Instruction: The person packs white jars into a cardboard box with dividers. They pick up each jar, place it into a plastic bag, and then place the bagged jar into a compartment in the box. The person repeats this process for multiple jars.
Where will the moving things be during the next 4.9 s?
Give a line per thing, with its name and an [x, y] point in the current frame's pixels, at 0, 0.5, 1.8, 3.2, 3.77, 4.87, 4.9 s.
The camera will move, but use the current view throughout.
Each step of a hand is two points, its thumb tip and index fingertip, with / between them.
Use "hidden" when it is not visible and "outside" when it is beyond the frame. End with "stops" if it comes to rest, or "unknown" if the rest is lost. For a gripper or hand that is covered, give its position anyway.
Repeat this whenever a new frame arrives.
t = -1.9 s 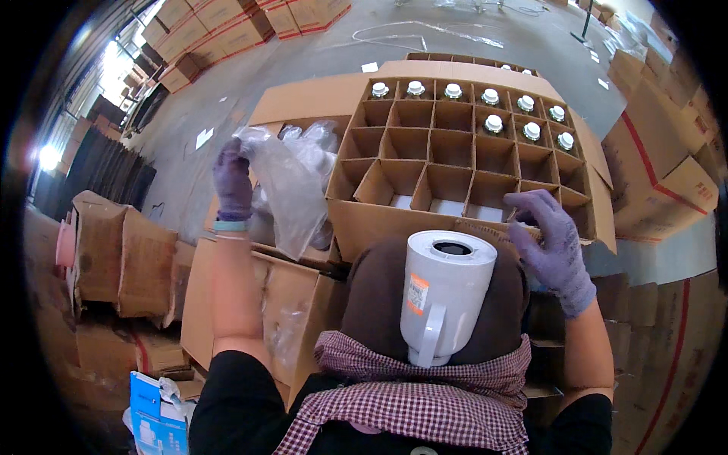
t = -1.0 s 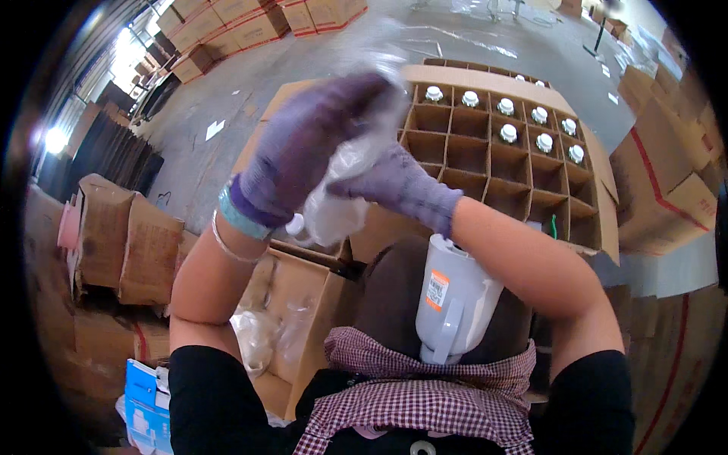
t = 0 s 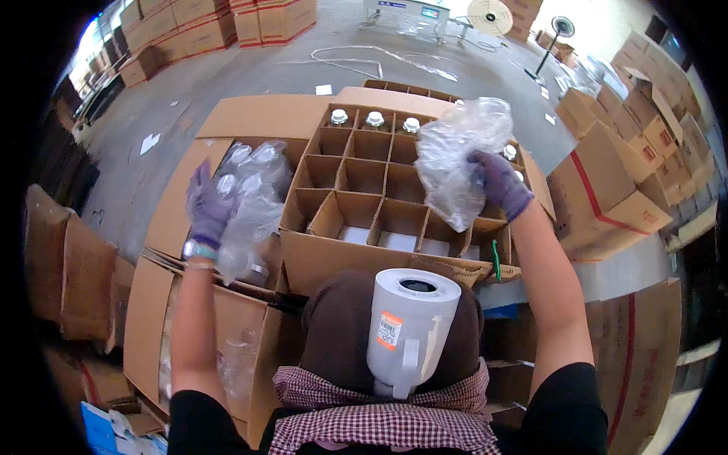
white thermos jug with handle: [409, 330] [409, 330] [510, 345] hidden hidden hidden hidden
white thermos jug with handle: hidden hidden hidden hidden [217, 244] [310, 256] [314, 257]
clear plastic bag: [457, 157] [392, 177] [513, 333] hidden hidden hidden hidden
white cup lid: hidden hidden hidden hidden [191, 249] [491, 226] [501, 229]
left hand: [235, 189]/[207, 161] [389, 187]/[391, 161] [446, 430]/[461, 413] [240, 251]/[215, 231] [227, 267]/[180, 218] [222, 284]/[228, 249] [225, 288]/[226, 253]
right hand: [470, 152]/[461, 155] [395, 241]/[414, 155] [488, 380]/[546, 355] [539, 350]/[543, 345] [489, 319]/[517, 263] [472, 216]/[489, 202] [467, 215]/[485, 201]

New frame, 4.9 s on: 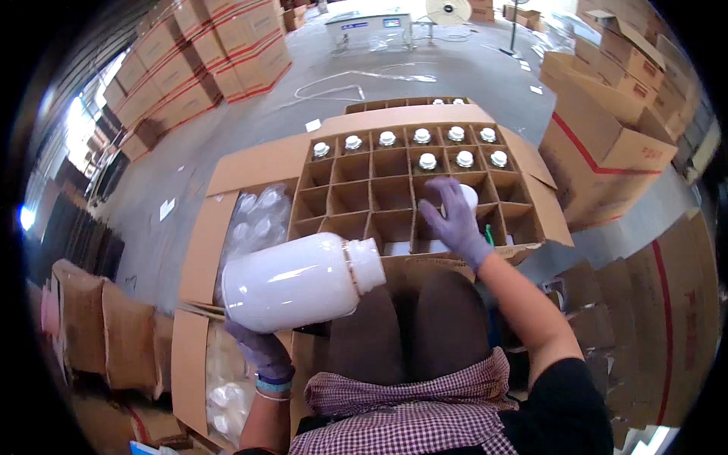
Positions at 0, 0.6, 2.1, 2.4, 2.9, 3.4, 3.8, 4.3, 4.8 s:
white thermos jug with handle: [298, 282] [342, 301] [542, 250] [457, 270] [406, 348] [339, 384] [333, 381] [324, 396] [333, 414]
white cup lid: [464, 199] [441, 194] stops
silver glass liner with white stopper: [428, 163] [428, 163] [412, 149] [361, 330] [339, 375] [399, 412] [404, 392] [388, 414] [391, 427]
left hand: [231, 323]/[230, 299] [262, 318]/[278, 296] [382, 164]/[372, 100] [387, 323]/[357, 213] [358, 393]/[346, 369] [312, 372]/[316, 328] [321, 389]/[327, 341] [327, 391]/[334, 343] [311, 398]/[325, 347]
right hand: [427, 200]/[439, 180] [404, 331]/[413, 269] [594, 283]/[602, 258] [552, 245]/[535, 213] [442, 303]/[433, 290] [377, 452]/[383, 401] [380, 446]/[407, 378] outside/[390, 402] outside/[369, 431]

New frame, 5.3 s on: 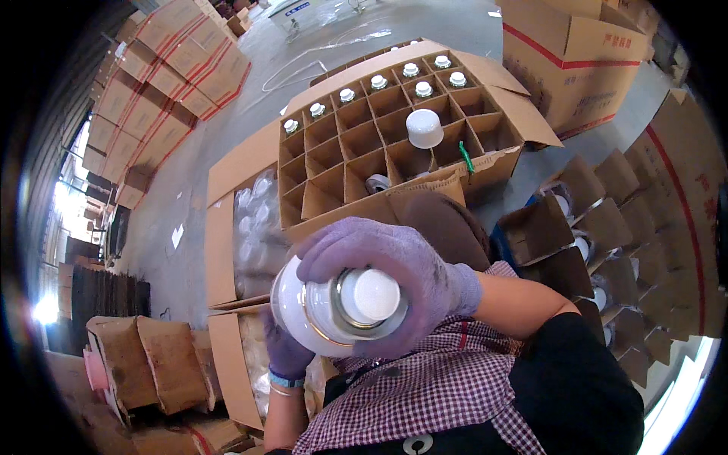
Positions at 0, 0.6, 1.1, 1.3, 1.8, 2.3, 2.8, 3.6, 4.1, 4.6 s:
white thermos jug with handle: [328, 303] [288, 263] [305, 261] [358, 279] [398, 265] [403, 273] [403, 273] [403, 273] [403, 273] [396, 259]
white cup lid: [424, 129] [388, 145] [388, 246] hidden hidden hidden hidden hidden hidden hidden
silver glass liner with white stopper: [370, 296] [306, 221] [331, 259] [348, 282] [385, 250] hidden hidden hidden hidden hidden
round white base with black center: [378, 183] [378, 183] [378, 183] [381, 184] [355, 188] [321, 194] [320, 213] [321, 209] [354, 196] [378, 206]
left hand: [298, 333]/[308, 285] [262, 306]/[272, 285] [280, 321]/[265, 304] [339, 326]/[333, 305] [354, 240]/[358, 222] [260, 219]/[304, 178] [309, 289]/[305, 232] [322, 281]/[318, 231] [385, 257]/[326, 184] [351, 221]/[368, 207]
right hand: [351, 351]/[321, 276] [403, 159]/[378, 128] [378, 221]/[370, 254] [390, 208]/[391, 188] [375, 188]/[377, 184] [337, 239]/[295, 203] [336, 250]/[328, 187] [333, 237]/[328, 190] [357, 216]/[363, 192] [399, 206]/[384, 204]

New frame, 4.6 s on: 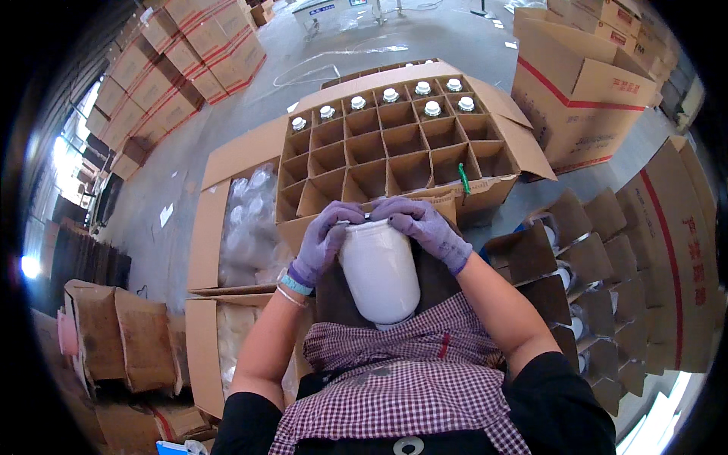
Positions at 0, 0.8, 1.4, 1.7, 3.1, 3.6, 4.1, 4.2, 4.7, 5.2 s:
white thermos jug with handle: [380, 273] [375, 289] [381, 284] [381, 288] [397, 300] [401, 323] [412, 304] [430, 292] [424, 300] [409, 284]
round white base with black center: [367, 222] [357, 236] [359, 222] [359, 229] [401, 268] [411, 314] [408, 275] [408, 259] [405, 267] [401, 252]
left hand: [345, 230]/[360, 220] [308, 228]/[344, 230] [323, 243]/[345, 237] [317, 246]/[344, 247] [375, 330]/[378, 264] [360, 326]/[382, 274] [394, 326]/[384, 275] [416, 332]/[388, 286] [409, 325]/[385, 288] [287, 271]/[281, 270]
right hand: [390, 223]/[376, 220] [389, 223]/[370, 228] [393, 214]/[380, 220] [394, 213]/[381, 230] [383, 306]/[353, 242] [417, 345]/[351, 292] [404, 321]/[360, 269] [399, 291]/[392, 246] [393, 298]/[371, 256] [405, 215]/[410, 218]

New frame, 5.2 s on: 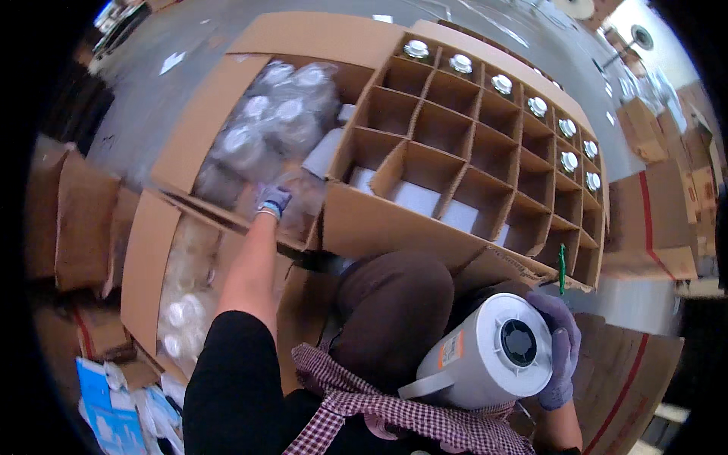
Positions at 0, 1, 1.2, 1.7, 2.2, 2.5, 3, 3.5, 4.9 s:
white thermos jug with handle: [483, 358] [447, 306] [447, 306] [406, 288] [592, 347] [534, 333] [531, 349] [537, 341] [548, 344]
clear plastic bag: [293, 196] [421, 171] [465, 228] [467, 262] [605, 368] [536, 338] [533, 346] [539, 335] [564, 347]
white cup lid: hidden hidden hidden [428, 391] [523, 365] [551, 353] hidden hidden hidden
round white base with black center: [515, 344] [469, 251] [469, 251] hidden hidden hidden hidden hidden hidden
left hand: [292, 187]/[284, 181] [412, 224]/[428, 199] [414, 319]/[415, 290] [373, 280]/[386, 254] [484, 443]/[503, 433] [458, 383]/[481, 362] [356, 273]/[359, 252] [308, 180]/[307, 172] [524, 361]/[559, 338]
right hand: [560, 331]/[536, 304] [511, 202]/[526, 195] [514, 292]/[525, 286] [427, 401]/[460, 374] [554, 406]/[590, 406] [547, 355]/[561, 356] [518, 330]/[520, 329] [538, 347]/[545, 339] [545, 351]/[564, 340]

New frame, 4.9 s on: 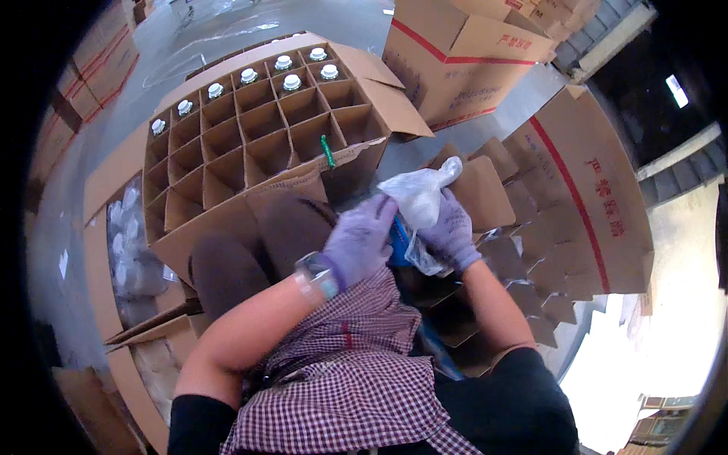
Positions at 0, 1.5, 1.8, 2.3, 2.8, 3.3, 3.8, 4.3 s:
white thermos jug with handle: [421, 210] [424, 297] [400, 299] [405, 292] [394, 264] [380, 255] [390, 255] [384, 281]
clear plastic bag: [419, 199] [425, 260] [409, 261] [402, 261] [392, 243] [378, 232] [392, 286] [383, 305]
left hand: [382, 248]/[388, 199] [335, 293]/[337, 282] [326, 311]/[326, 306] [329, 353]/[320, 348] [322, 311]/[316, 307] [353, 333]/[339, 297] [298, 350]/[287, 326] [291, 293]/[292, 279]
right hand: [412, 219]/[423, 193] [477, 294]/[480, 255] [457, 292]/[455, 260] [471, 299]/[469, 274] [447, 312]/[459, 275] [468, 283]/[469, 250] [441, 299]/[475, 251] [450, 308]/[470, 261]

